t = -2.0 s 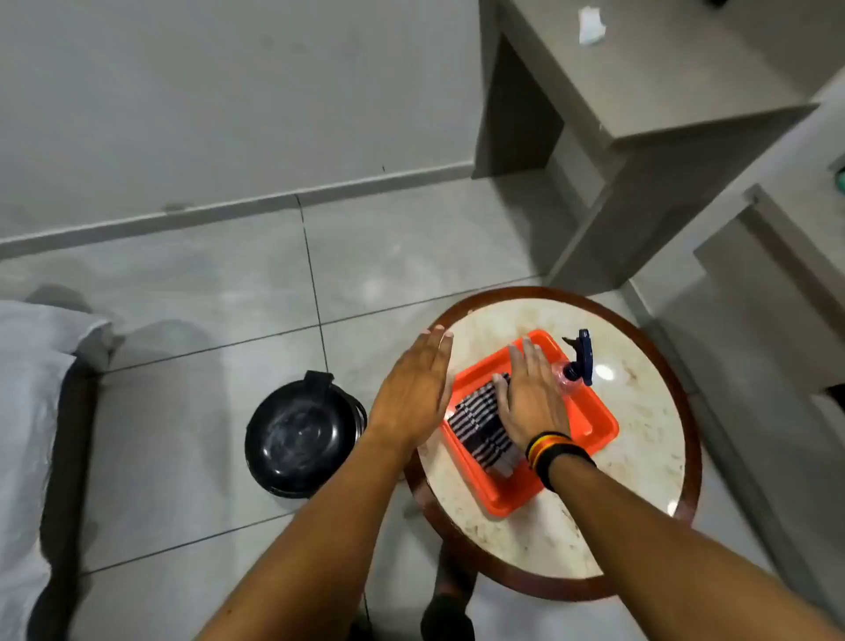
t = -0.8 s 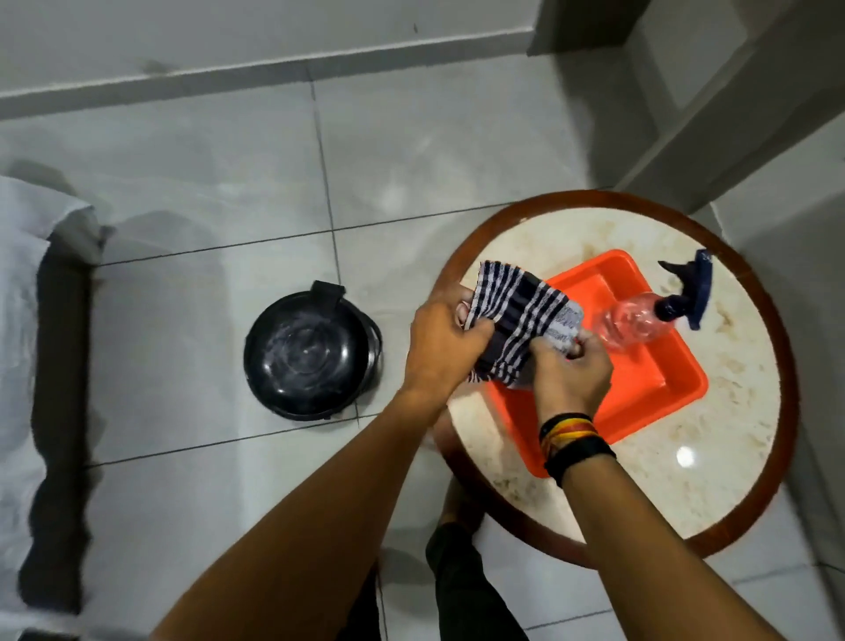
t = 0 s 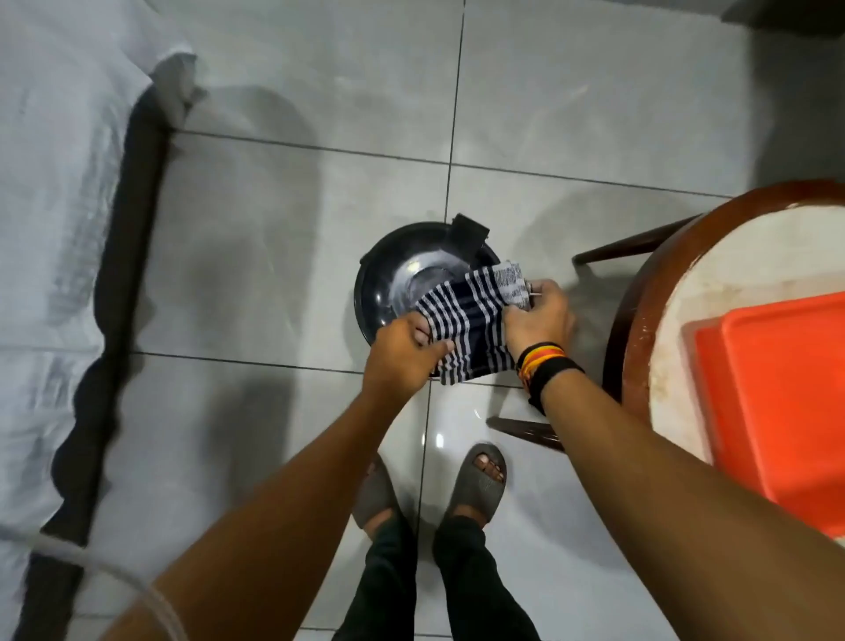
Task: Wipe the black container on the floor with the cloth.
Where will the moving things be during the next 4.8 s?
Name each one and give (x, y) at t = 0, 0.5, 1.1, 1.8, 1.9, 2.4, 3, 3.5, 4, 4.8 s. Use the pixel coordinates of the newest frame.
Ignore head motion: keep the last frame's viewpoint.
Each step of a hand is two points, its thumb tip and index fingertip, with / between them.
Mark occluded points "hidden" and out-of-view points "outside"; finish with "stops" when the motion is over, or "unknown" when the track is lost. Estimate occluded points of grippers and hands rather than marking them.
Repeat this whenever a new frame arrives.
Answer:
black and white striped cloth: (473, 320) (461, 299) (461, 261) (408, 242) (402, 241) (444, 239) (443, 261) (459, 278) (454, 281) (463, 322)
left hand: (452, 343)/(432, 343) (400, 306)/(364, 274) (421, 307)/(368, 279) (407, 290)/(367, 278) (409, 290)/(365, 282) (421, 296)/(368, 277) (425, 297)/(370, 276) (405, 275)/(365, 273) (408, 280)/(366, 272) (423, 294)/(369, 276)
right hand: (514, 308)/(517, 290) (447, 291)/(494, 268) (449, 246)/(480, 227) (375, 257)/(379, 228) (370, 264)/(367, 238) (412, 256)/(415, 221) (432, 290)/(414, 258) (450, 309)/(427, 278) (439, 310)/(422, 272) (445, 349)/(460, 309)

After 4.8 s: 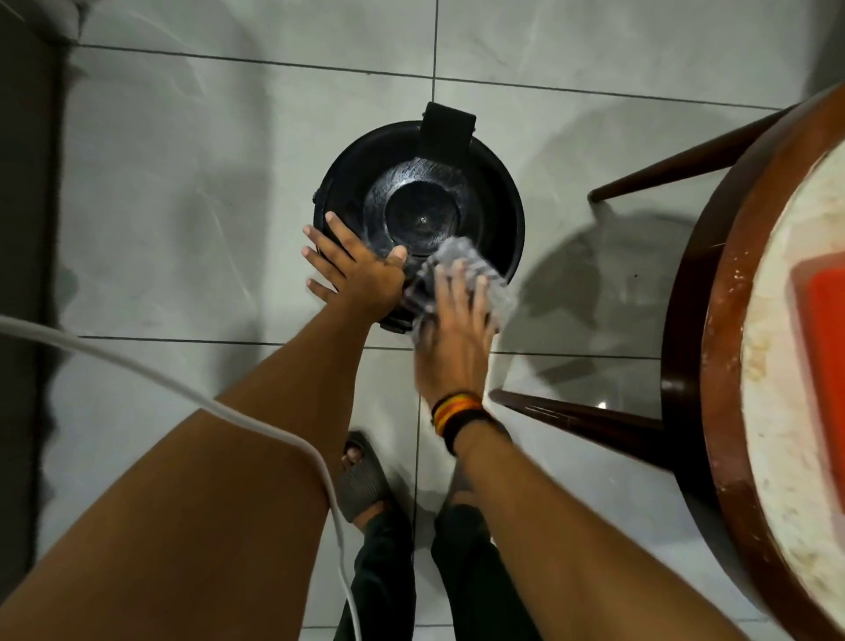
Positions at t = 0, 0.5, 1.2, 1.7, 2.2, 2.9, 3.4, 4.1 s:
black and white striped cloth: (457, 280) (457, 267) (486, 251) (429, 239) (439, 278) (443, 290) (449, 268) (451, 272)
left hand: (403, 245)/(328, 224) (404, 242)/(330, 220) (366, 204)/(339, 166) (361, 202)/(338, 164) (382, 201)/(367, 146) (382, 203)/(370, 144) (382, 206)/(372, 146) (407, 253)/(390, 252)
right hand: (434, 318)/(452, 263) (423, 305)/(432, 252) (474, 294)/(452, 250) (399, 274)/(381, 223) (424, 323)/(396, 271) (432, 335)/(395, 287) (424, 304)/(415, 253) (474, 279)/(487, 289)

